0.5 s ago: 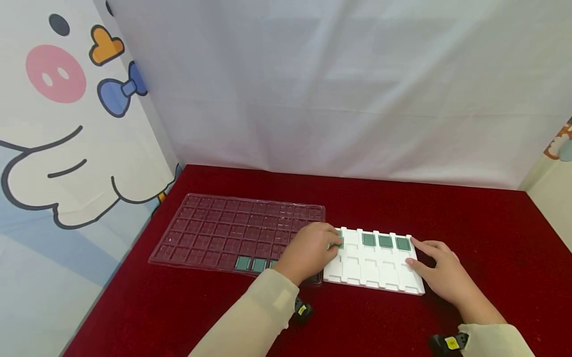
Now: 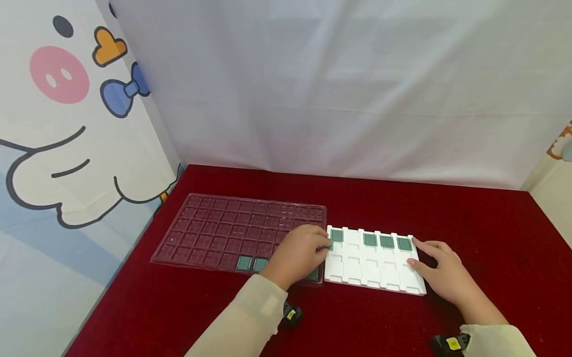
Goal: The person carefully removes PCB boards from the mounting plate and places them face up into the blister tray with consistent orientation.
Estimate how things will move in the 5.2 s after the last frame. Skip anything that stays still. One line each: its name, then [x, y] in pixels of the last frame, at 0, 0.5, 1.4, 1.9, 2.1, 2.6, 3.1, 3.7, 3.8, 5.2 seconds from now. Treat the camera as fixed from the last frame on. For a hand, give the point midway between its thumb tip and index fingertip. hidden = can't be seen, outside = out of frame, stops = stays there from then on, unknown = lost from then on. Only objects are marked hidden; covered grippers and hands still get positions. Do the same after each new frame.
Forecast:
small green square PCB: [325, 244] [318, 244] [315, 249] [315, 252] [315, 253] stops
left hand: [323, 242] [315, 242] [311, 247] [311, 250] stops

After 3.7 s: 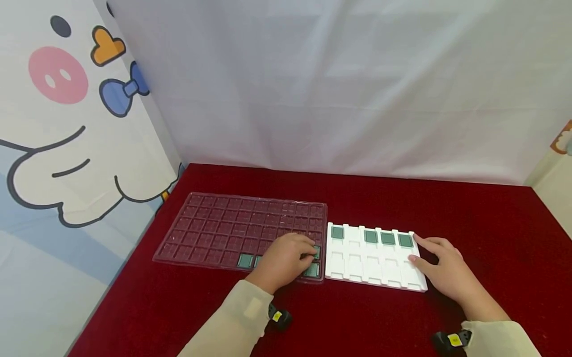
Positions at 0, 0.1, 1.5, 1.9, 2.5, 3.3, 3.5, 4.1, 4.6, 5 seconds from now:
left hand: [310, 250] [310, 250] [311, 249] [312, 248] [330, 238] [339, 227] [337, 226] [338, 229] stops

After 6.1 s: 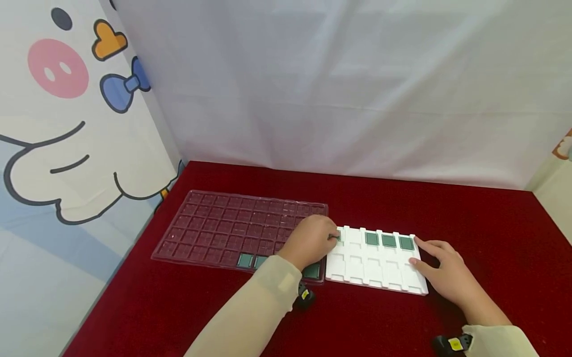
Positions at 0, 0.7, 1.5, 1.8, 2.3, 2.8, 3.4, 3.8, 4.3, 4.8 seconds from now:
small green square PCB: [334, 236] [325, 241] [315, 243] [311, 247] [302, 251] stops
left hand: [331, 232] [324, 239] [313, 242] [310, 246] [302, 248] [298, 248] stops

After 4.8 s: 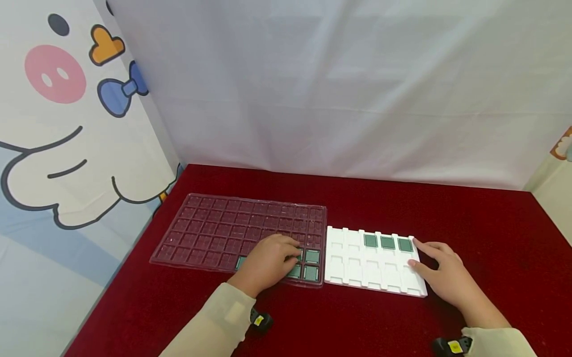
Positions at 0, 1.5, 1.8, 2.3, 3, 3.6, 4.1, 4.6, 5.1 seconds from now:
left hand: [296, 251] [326, 250] [335, 247] [350, 245] [367, 237] [370, 231] [370, 233] [368, 235] [366, 237]

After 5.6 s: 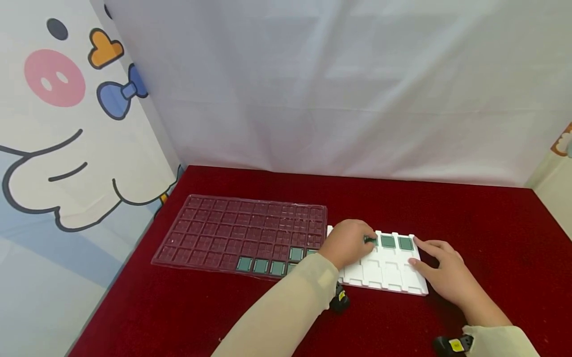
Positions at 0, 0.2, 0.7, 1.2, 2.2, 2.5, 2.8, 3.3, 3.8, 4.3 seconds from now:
small green square PCB: [369, 239] [369, 240] [369, 240] [368, 241] [369, 245] [366, 246] [364, 246] [358, 247] [350, 249] [339, 250]
left hand: [366, 236] [366, 236] [365, 237] [366, 237] [365, 242] [362, 242] [361, 243] [353, 243] [346, 246] [337, 247]

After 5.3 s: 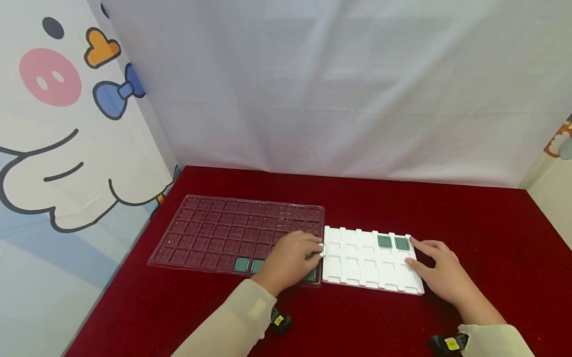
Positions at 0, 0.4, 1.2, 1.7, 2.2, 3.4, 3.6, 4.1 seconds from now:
small green square PCB: [317, 251] [306, 250] [291, 251] [283, 251] [274, 251] [278, 253] [278, 253] hidden
left hand: [317, 248] [306, 247] [291, 246] [285, 247] [275, 247] [279, 248] [281, 247] [298, 248]

